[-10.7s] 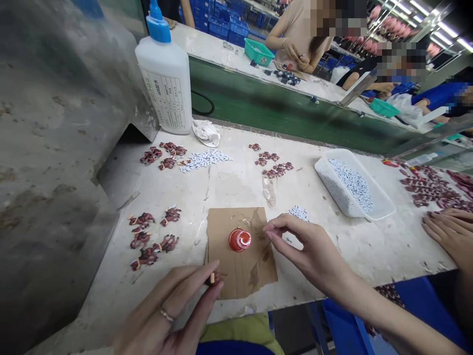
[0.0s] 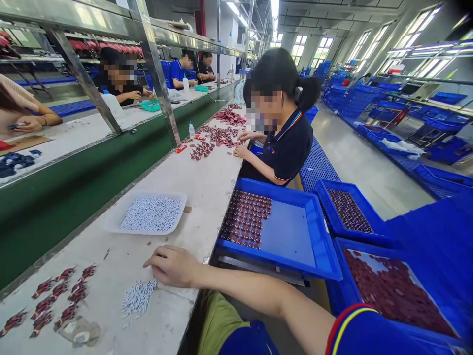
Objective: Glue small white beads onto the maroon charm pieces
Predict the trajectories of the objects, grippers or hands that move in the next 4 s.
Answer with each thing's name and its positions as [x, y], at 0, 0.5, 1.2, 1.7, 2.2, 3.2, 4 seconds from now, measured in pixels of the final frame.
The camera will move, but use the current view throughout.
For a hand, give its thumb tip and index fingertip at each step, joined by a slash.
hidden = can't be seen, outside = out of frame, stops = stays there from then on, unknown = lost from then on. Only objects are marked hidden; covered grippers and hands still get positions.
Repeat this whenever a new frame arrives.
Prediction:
right hand: [151, 268]/[145, 267] [160, 268]/[150, 270] [133, 340]/[131, 347] [133, 351]/[137, 345] outside outside outside

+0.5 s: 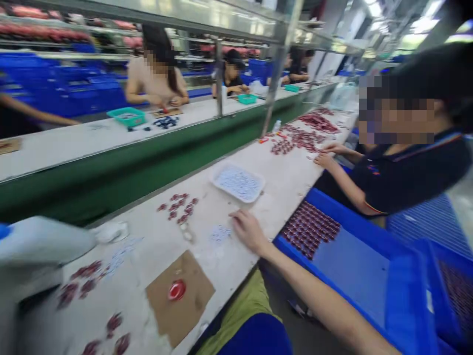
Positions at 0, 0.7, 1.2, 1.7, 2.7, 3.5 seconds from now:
maroon charm piece: hidden [137, 352] outside outside [140, 350] [149, 345]
small white bead: hidden hidden hidden [202, 257] [174, 292] [147, 334]
right hand: [234, 219]/[227, 217] [211, 253]/[207, 256] [211, 259]/[211, 258] [203, 260]/[205, 264] [179, 289]/[175, 295] [156, 331]/[149, 338]

